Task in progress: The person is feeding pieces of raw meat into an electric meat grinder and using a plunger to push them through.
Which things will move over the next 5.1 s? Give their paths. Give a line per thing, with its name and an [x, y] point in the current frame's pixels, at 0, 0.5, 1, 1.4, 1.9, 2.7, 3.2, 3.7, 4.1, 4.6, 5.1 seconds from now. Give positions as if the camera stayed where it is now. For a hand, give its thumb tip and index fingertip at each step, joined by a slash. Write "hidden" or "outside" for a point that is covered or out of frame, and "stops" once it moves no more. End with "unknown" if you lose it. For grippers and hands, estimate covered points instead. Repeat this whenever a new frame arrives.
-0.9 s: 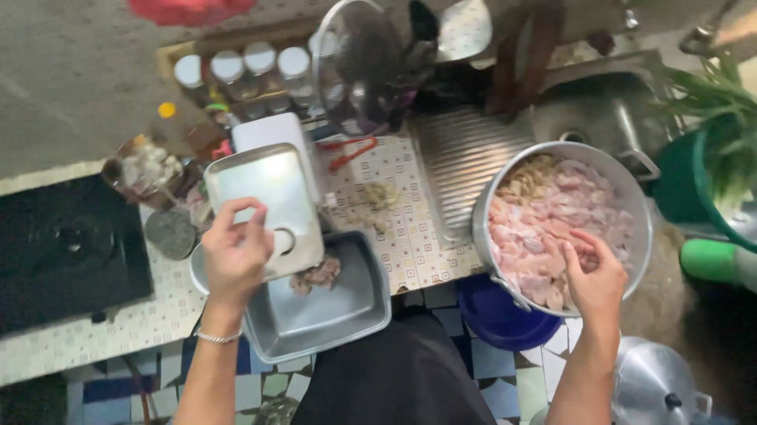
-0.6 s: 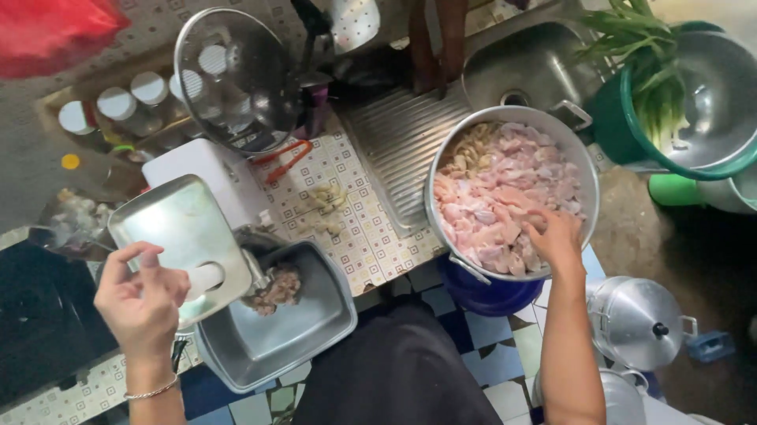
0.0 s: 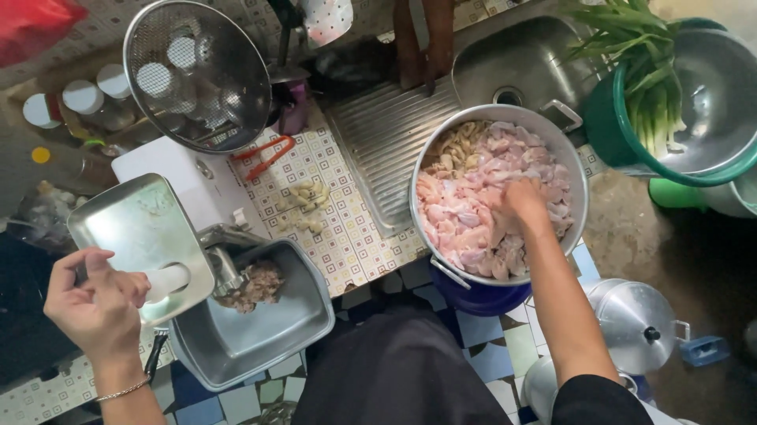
white plastic plunger: [161, 282] [161, 283] [159, 283] [102, 314] [131, 294] [110, 306] [85, 322] [130, 300] [128, 284] outside outside
strip of raw pink meat: [502, 203] [522, 213] [537, 204] [529, 216] [507, 224] [498, 230] [496, 231] [498, 231] [495, 232] [310, 228] [133, 274]
left hand: [95, 248]/[111, 259] [103, 249]/[118, 260] [123, 251]/[131, 256] [32, 280]/[42, 271] [116, 256]/[127, 253] [66, 262]/[90, 259] [0, 286]/[30, 283] [86, 265]/[110, 262] [133, 258]/[142, 260] outside outside
right hand: [492, 203]/[506, 198] [518, 210]/[519, 215] [553, 203]/[559, 204] [542, 209]/[558, 210] [515, 226]/[520, 218] [501, 231]/[508, 224] [501, 232]/[508, 226] [499, 235]/[505, 230] [486, 230]/[502, 231] [285, 238]/[308, 232] [146, 290]/[129, 254]

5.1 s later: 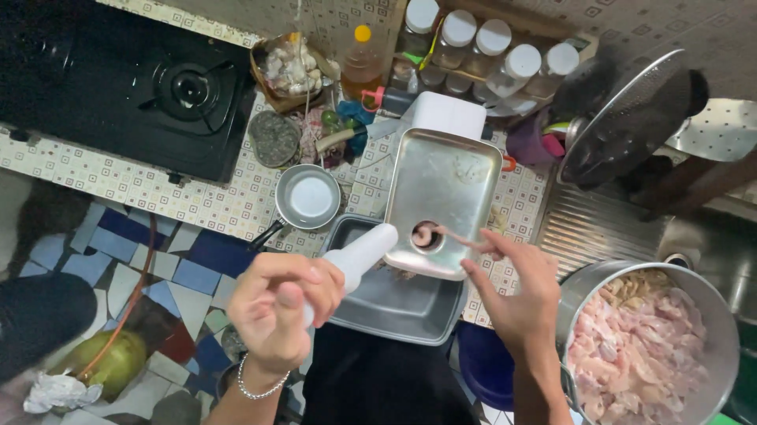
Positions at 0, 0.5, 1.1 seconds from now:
white plastic plunger: [351, 262] [471, 256] [476, 253]
left hand: [296, 287]/[320, 281] [504, 245]/[493, 238] [488, 213]/[488, 226]
right hand: [465, 266]/[485, 233] [641, 339]/[661, 329] [517, 259]/[519, 247]

